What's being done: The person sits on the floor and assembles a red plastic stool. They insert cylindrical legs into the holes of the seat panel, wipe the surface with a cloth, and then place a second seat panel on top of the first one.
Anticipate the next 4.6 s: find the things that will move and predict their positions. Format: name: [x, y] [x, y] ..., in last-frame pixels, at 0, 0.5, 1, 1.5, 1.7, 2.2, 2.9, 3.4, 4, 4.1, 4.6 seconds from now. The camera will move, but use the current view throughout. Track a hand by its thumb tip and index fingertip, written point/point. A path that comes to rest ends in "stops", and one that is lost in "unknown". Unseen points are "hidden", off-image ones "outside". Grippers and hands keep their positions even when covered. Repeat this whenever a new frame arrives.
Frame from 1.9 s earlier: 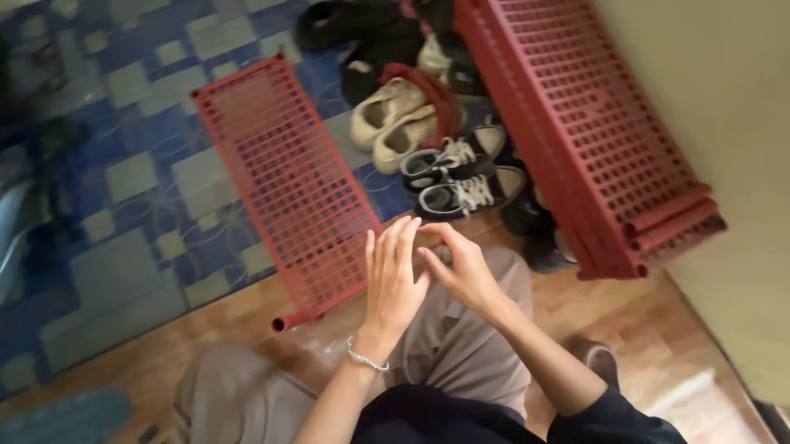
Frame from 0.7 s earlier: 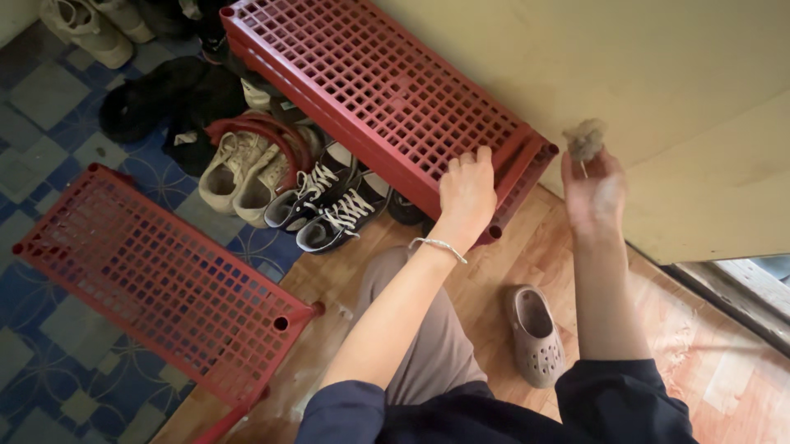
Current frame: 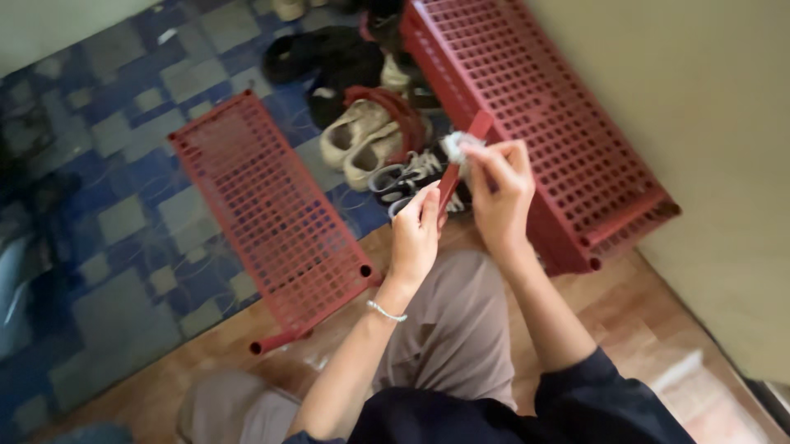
red plastic tube leg: [459, 166] [361, 194] [290, 254] [277, 290] [261, 275] [288, 285] [249, 284] [275, 259] [211, 241] [199, 244] [173, 270]
small grey-white cloth: [460, 148] [348, 208] [317, 205] [326, 198] [298, 256] [300, 200] [315, 209] [300, 281] [273, 251] [274, 259] [277, 273]
left hand: [435, 191]/[447, 184] [339, 219]/[354, 210] [308, 274]/[284, 253] [265, 310]/[280, 287] [261, 292]/[301, 285] [292, 294]/[313, 318] [266, 297]/[287, 323] [265, 275]/[302, 291] [246, 226]/[265, 213] [229, 226]/[250, 213] [178, 250]/[205, 233]
right hand: [474, 160]/[470, 149] [371, 228]/[352, 215] [339, 227]/[318, 217] [343, 196]/[331, 188] [327, 261]/[315, 256] [308, 197]/[301, 195] [321, 216]/[304, 191] [296, 284]/[286, 278] [270, 263]/[267, 246] [275, 274]/[270, 256] [279, 264]/[274, 270]

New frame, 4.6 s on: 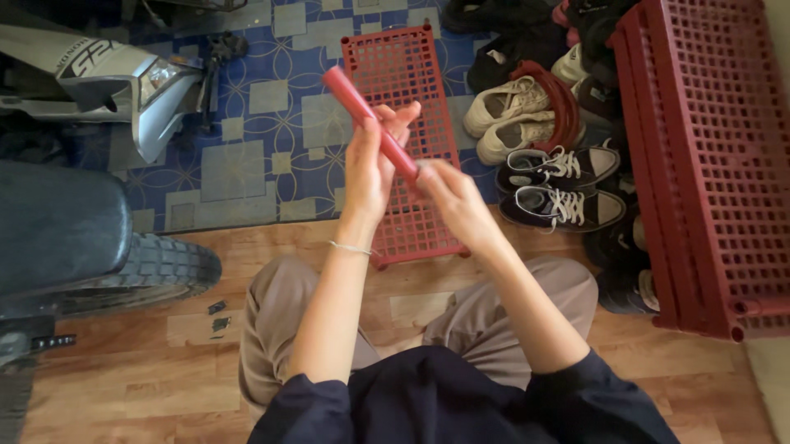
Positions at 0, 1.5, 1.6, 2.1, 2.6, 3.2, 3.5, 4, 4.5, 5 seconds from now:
red lattice panel with legs: [402, 138] [402, 138] [402, 138] [387, 129] [390, 120] [376, 107] [356, 102] [327, 105] [325, 136] [333, 141]
red plastic tube leg: [374, 127] [314, 225] [333, 240] [324, 227] [335, 197] [329, 191] [247, 176] [224, 192] [314, 197] [307, 193]
left hand: [366, 118]/[386, 114] [339, 212]/[334, 215] [362, 236]/[356, 225] [351, 235]/[334, 219] [348, 204]/[330, 188] [348, 193]/[327, 187] [263, 169]/[245, 171] [246, 181]/[233, 188] [316, 177]/[310, 187] [314, 176]/[303, 180]
right hand: [429, 168]/[416, 175] [491, 187]/[483, 198] [484, 210]/[480, 213] [449, 243]/[440, 236] [430, 168]/[432, 172] [404, 141]/[404, 152] [361, 146]/[362, 155] [425, 114]/[428, 123] [434, 125]/[446, 125] [440, 196]/[445, 196]

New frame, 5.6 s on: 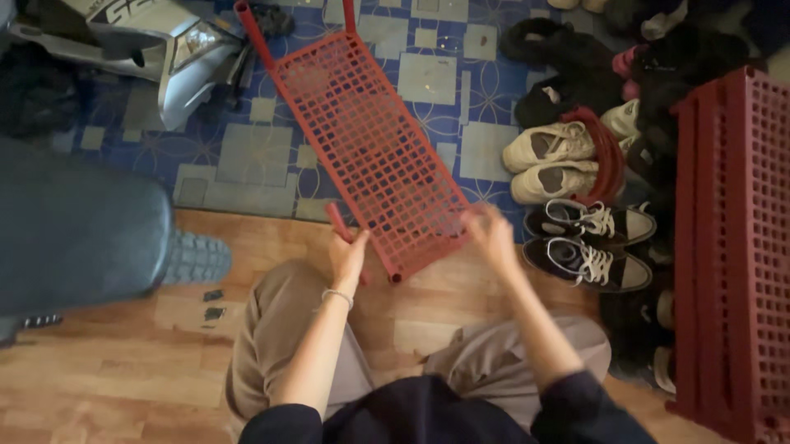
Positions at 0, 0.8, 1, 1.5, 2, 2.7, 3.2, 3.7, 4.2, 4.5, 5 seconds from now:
red lattice panel with legs: [368, 150] [416, 118] [418, 145] stops
red plastic tube leg: [347, 241] [356, 198] [353, 224] [373, 203] [443, 208] [455, 226] [476, 248] [466, 254] [443, 241] [427, 236] [479, 244]
small grey-white cloth: hidden hidden hidden [483, 251] [481, 251] [477, 252] [462, 283] [462, 272] [463, 263] [476, 250] [465, 258]
left hand: [366, 232]/[353, 236] [376, 199]/[365, 193] [370, 226]/[361, 220] [385, 198]/[388, 196] [443, 195]/[460, 196] [433, 205]/[446, 207] [472, 239]/[473, 237] [456, 241]/[459, 248] [425, 227]/[434, 230] [403, 222]/[416, 224] [472, 240]/[475, 234]
right hand: [464, 223]/[471, 215] [487, 204]/[489, 215] [473, 246]/[471, 255] [487, 233]/[486, 220] [463, 247]/[471, 219] [459, 263]/[461, 240] [455, 264]/[453, 276] [469, 254]/[457, 260] [460, 258]/[455, 261] [470, 246]/[469, 248] [464, 252]/[455, 254]

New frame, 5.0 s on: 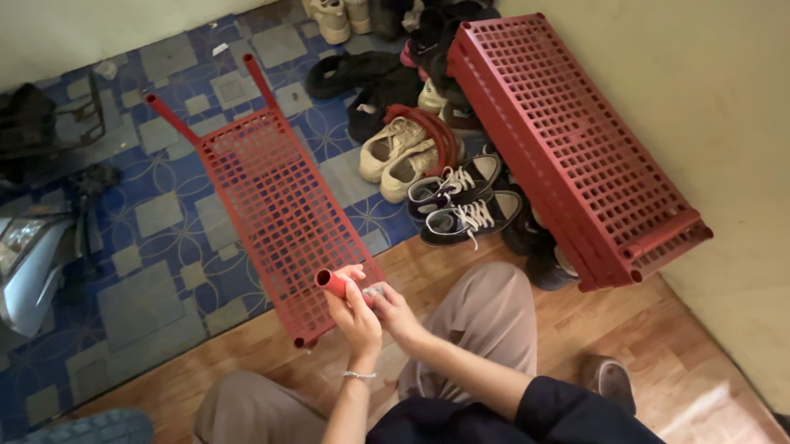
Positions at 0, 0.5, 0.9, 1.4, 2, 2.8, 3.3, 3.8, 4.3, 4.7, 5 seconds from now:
red plastic tube leg: [342, 286] [332, 283] [341, 274] [377, 281] [376, 287] [377, 280] [397, 265] [386, 280] stops
red plastic tube leg: [663, 233] [663, 233] [663, 233] [663, 233] [663, 233] [663, 233] [663, 233] [663, 233] [639, 215] [565, 194] [474, 187]
small grey-white cloth: [373, 294] [384, 289] [393, 285] [396, 291] hidden hidden hidden [600, 222] [673, 243] [623, 214] [459, 233]
left hand: [351, 281]/[352, 274] [332, 271]/[340, 260] [350, 269]/[348, 265] [387, 282]/[379, 276] [388, 288]/[379, 277] [391, 281]/[379, 275] [405, 263]/[399, 244] [566, 230]/[559, 197] [608, 226]/[616, 213] [540, 211]/[546, 205] [440, 207]/[457, 202]
right hand: [369, 290]/[363, 295] [368, 290]/[368, 288] [388, 291]/[381, 271] [387, 299]/[380, 279] [388, 300]/[380, 280] [385, 294]/[379, 284] [402, 270]/[397, 251] [591, 218]/[600, 198] [662, 235]/[683, 236] [612, 217]/[633, 213] [459, 241]/[462, 231]

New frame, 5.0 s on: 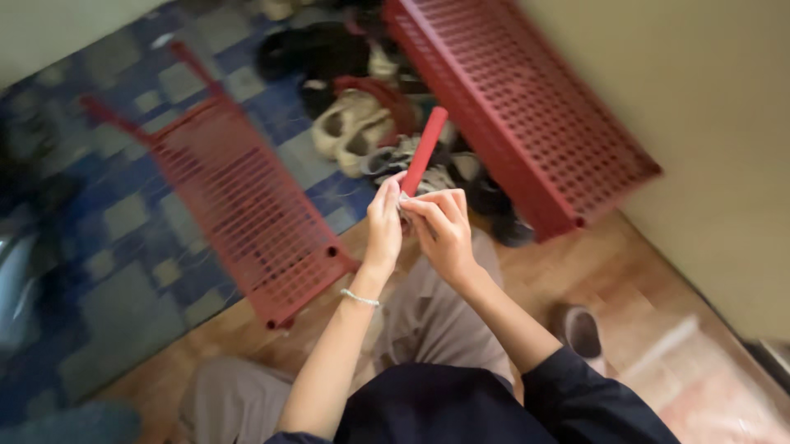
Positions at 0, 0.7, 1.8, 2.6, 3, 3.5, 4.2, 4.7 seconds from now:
red plastic tube leg: [421, 158] [284, 222] [274, 230] [204, 275] [206, 284] [215, 293] [183, 321] [236, 305]
small grey-white cloth: [405, 205] [269, 245] [301, 245] [274, 267] [282, 268] [284, 268] [289, 291] hidden
left hand: [392, 181]/[411, 175] [289, 260]/[253, 235] [285, 224]/[291, 211] [139, 259]/[190, 262] [136, 279]/[191, 266] [144, 289]/[196, 273] [196, 301]/[204, 299] [256, 300]/[243, 294]
right hand: [407, 213]/[406, 203] [292, 250]/[276, 245] [295, 245]/[292, 221] [282, 264]/[283, 257] [290, 263]/[292, 255] [290, 270]/[294, 263] [285, 296]/[269, 285] [269, 315]/[259, 300]

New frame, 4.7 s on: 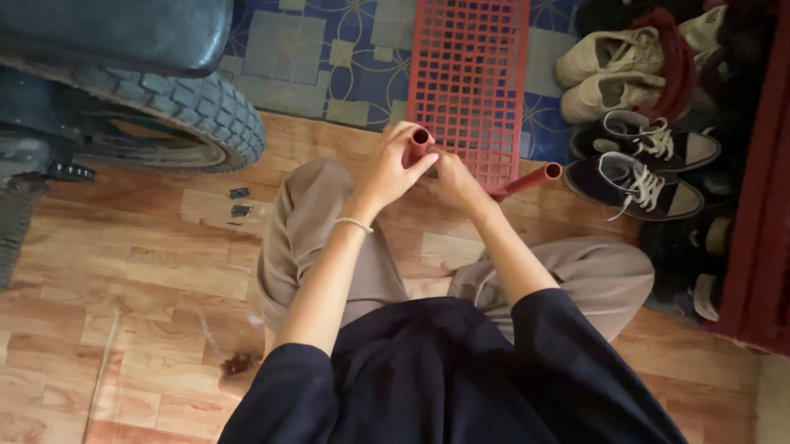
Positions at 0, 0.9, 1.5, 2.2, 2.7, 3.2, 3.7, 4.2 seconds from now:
red lattice panel with legs: [469, 68] [469, 68] [469, 68] [469, 68] [469, 68] [484, 55] [506, 34] [596, 41]
red plastic tube leg: [526, 183] [526, 183] [526, 183] [526, 183] [526, 183] [491, 190] [492, 177] [529, 193]
red plastic tube leg: [418, 147] [413, 166] [412, 172] [411, 174] [406, 167] [373, 137] [382, 147] [382, 147]
small grey-white cloth: hidden hidden hidden hidden [514, 225] [498, 201] [739, 183] outside
left hand: [433, 157]/[425, 142] [421, 177]/[413, 163] [420, 180]/[411, 168] [427, 162]/[419, 166] [419, 162]/[410, 160] [383, 123]/[375, 132] [495, 179]/[478, 155] [612, 179]/[622, 148]
right hand: [416, 176]/[415, 156] [414, 188]/[414, 172] [412, 191]/[409, 172] [418, 188]/[415, 174] [502, 230]/[501, 222] [480, 199]/[489, 184] [719, 167]/[749, 150] outside

